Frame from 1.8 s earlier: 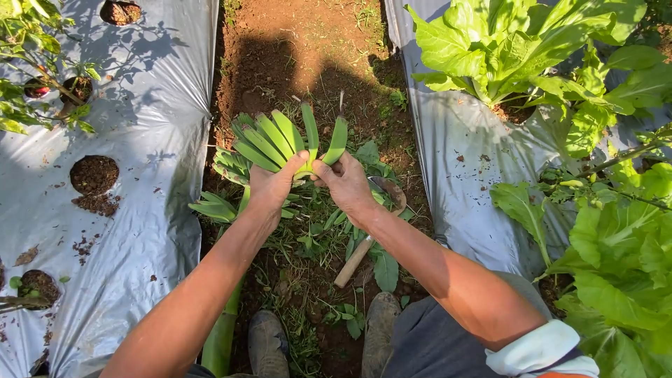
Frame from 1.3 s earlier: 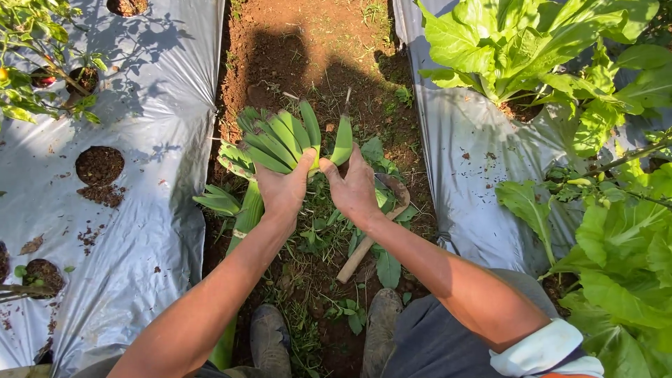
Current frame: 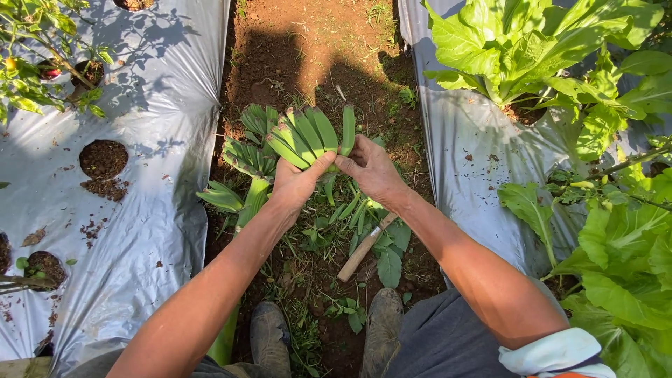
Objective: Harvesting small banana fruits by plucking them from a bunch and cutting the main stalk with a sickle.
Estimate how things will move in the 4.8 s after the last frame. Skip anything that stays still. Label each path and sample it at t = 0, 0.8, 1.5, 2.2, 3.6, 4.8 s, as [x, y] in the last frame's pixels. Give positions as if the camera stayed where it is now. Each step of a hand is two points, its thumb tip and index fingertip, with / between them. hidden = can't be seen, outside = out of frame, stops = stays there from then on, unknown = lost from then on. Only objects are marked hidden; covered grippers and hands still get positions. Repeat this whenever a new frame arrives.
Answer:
cluster of small green bananas: [306, 138] [301, 137] [301, 147] [312, 144] [312, 138] [287, 129]
small green banana: [348, 129] [351, 138] [365, 139] hidden hidden hidden
small green banana: hidden hidden hidden [334, 133] [349, 148] [385, 138]
left hand: [333, 153]/[321, 144] [331, 155]/[313, 143] [337, 151]/[311, 154] [336, 154]/[318, 153] [333, 158]/[317, 147] [315, 150]/[293, 138]
right hand: [332, 156]/[335, 149] [327, 165]/[335, 155] [340, 161]/[350, 156] [357, 147]/[358, 143] [324, 178]/[331, 164] [356, 158]/[362, 159]

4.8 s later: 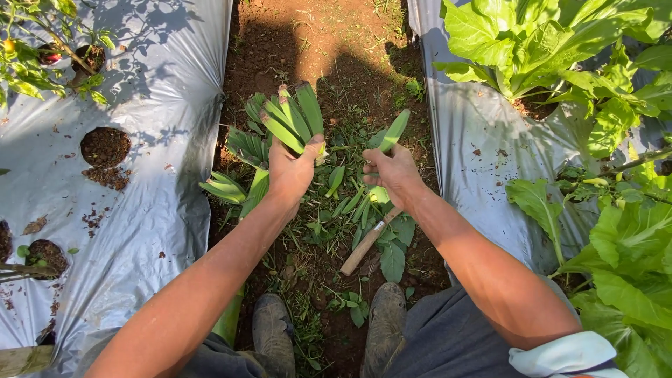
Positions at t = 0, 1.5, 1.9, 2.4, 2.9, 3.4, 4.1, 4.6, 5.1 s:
cluster of small green bananas: [294, 120] [310, 129] [302, 130] [313, 137] [316, 134] [318, 129] [301, 127] [318, 130] [318, 127]
small green banana: [311, 109] [359, 132] [365, 133] hidden hidden hidden hidden hidden hidden
small green banana: hidden hidden hidden [333, 130] [343, 129] [355, 142] [374, 148] [380, 141] hidden
left hand: [322, 142]/[300, 130] [338, 148]/[333, 134] [325, 152]/[300, 142] [336, 154]/[315, 149] [337, 152]/[323, 146] [338, 146]/[325, 141] [329, 136]/[316, 145] [343, 144]/[336, 146] [339, 148]/[331, 135]
right hand: [364, 151]/[369, 152] [330, 161]/[338, 155] [340, 159]/[348, 158] [360, 155]/[366, 149] [332, 170]/[333, 152] [329, 166]/[339, 153] [338, 154]/[348, 155] [352, 163]/[362, 159] [344, 149]/[337, 145]

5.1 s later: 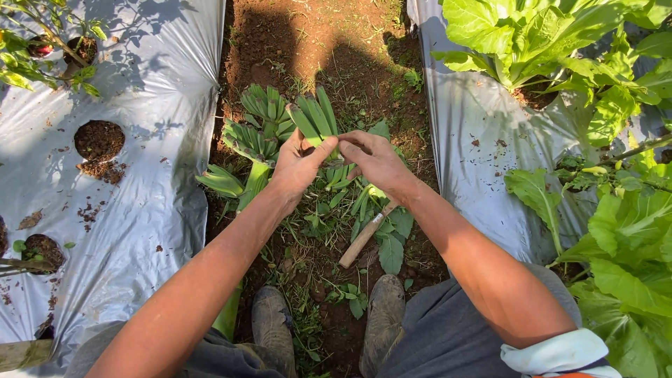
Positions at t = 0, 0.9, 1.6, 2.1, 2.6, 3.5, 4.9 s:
cluster of small green bananas: [314, 119] [315, 118] [314, 114] [320, 123] [331, 127] [325, 133] [308, 129]
small green banana: hidden hidden hidden hidden hidden [374, 129] [410, 119]
left hand: [335, 140]/[328, 126] [324, 129]/[318, 109] [326, 127]/[317, 106] [315, 136]/[301, 118] [336, 140]/[323, 127] [340, 155]/[340, 142] [329, 132]/[326, 120]
right hand: [341, 141]/[334, 137] [349, 137]/[331, 138] [343, 154]/[341, 139] [351, 149]/[346, 128] [332, 147]/[345, 137] [353, 151]/[361, 137] [381, 120]/[376, 121]

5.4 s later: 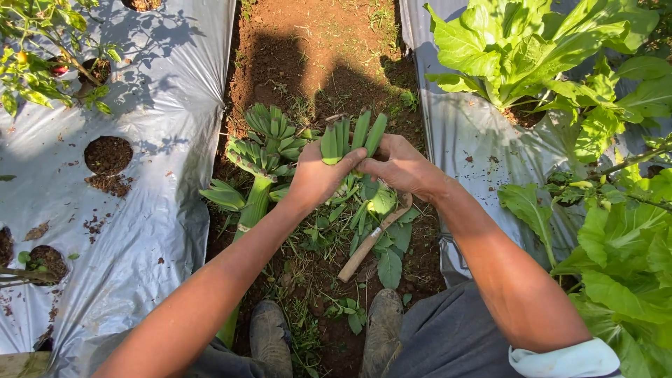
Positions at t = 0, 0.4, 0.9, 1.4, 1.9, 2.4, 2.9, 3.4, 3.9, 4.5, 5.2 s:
cluster of small green bananas: [337, 141] [347, 124] [327, 127] [312, 132] [321, 137] [316, 138] [329, 143] [335, 135] [326, 126] [322, 123] [317, 120]
small green banana: [376, 133] [387, 136] [392, 137] hidden hidden hidden hidden hidden hidden hidden hidden
small green banana: hidden hidden hidden [321, 130] [341, 140] [380, 149] hidden hidden hidden hidden hidden
small green banana: hidden hidden hidden hidden hidden hidden [341, 142] [352, 134] [359, 130] [363, 129] [375, 130]
left hand: [364, 152]/[355, 149] [361, 141]/[348, 134] [343, 134]/[341, 143] [330, 143]/[326, 148] [340, 148]/[339, 158] [325, 156]/[327, 146] [326, 153]/[322, 147] [351, 152]/[341, 145] [341, 141]/[335, 134] [337, 138]/[333, 131] [334, 131]/[331, 125]
right hand: [347, 165]/[345, 154] [367, 156]/[370, 148] [369, 149]/[368, 147] [368, 164]/[387, 156] [344, 154]/[346, 149] [379, 156]/[387, 154] [345, 162]/[342, 151] [339, 169]/[343, 158] [340, 154]/[346, 144] [341, 151]/[346, 138] [349, 148]/[350, 139]

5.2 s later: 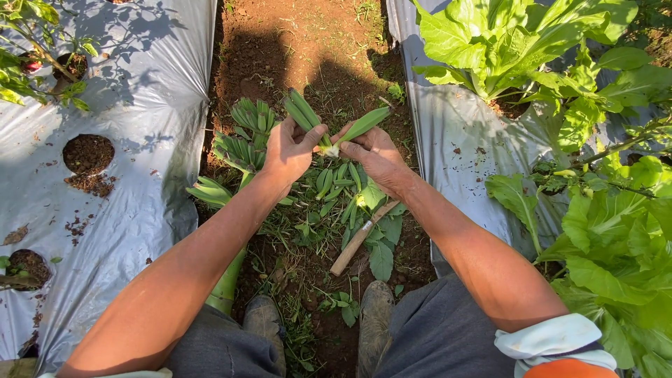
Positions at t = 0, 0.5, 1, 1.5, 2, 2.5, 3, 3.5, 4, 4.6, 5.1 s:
cluster of small green bananas: [304, 114] [292, 113] [306, 118] [326, 138] [320, 137] [319, 134] [312, 135] [298, 133] [301, 133] stops
small green banana: [363, 124] [371, 121] [354, 158] hidden hidden hidden hidden hidden hidden hidden hidden
small green banana: hidden hidden [310, 111] [337, 134] [346, 139] [348, 137] [358, 134] [367, 156] hidden hidden hidden
left hand: [322, 125]/[319, 120] [299, 126]/[295, 132] [330, 131]/[314, 135] [343, 157]/[328, 144] [331, 153]/[324, 143] [326, 151]/[321, 140] [329, 147]/[321, 136] [316, 141]/[304, 133] [318, 142]/[310, 130] [315, 131]/[301, 130] [325, 141]/[310, 138]
right hand: [337, 143]/[338, 133] [352, 145]/[354, 137] [364, 161]/[375, 148] [331, 143]/[332, 144] [342, 143]/[338, 137] [348, 140]/[345, 132] [358, 131]/[357, 132] [370, 139]/[386, 132] [341, 157]/[340, 147] [333, 152]/[339, 144] [340, 152]/[346, 143]

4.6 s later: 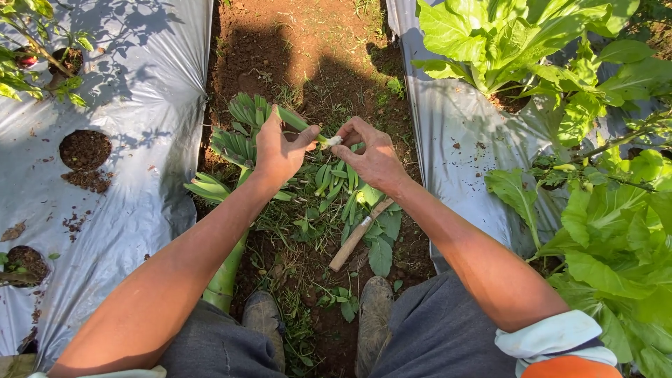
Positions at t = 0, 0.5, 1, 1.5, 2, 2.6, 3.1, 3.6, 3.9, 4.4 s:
wooden-handled sickle: [368, 220] [368, 220] [368, 220] [358, 217] [371, 215] [359, 219] [328, 217] [318, 214] [338, 207] [356, 199]
green banana stalk with fruit: [244, 180] [244, 180] [244, 180] [244, 180] [244, 180] [244, 180] [225, 220] [158, 241] [157, 158] [262, 109]
left hand: [314, 126]/[300, 125] [324, 136]/[309, 134] [232, 170]/[224, 157] outside unknown
right hand: [332, 147]/[338, 139] [339, 147]/[345, 138] [360, 218]/[367, 214] [346, 229]/[360, 236] [357, 233]/[372, 232] [348, 226]/[352, 228] [325, 241]/[332, 229] [312, 234]/[316, 228] [323, 224]/[327, 220] [335, 215]/[337, 220]

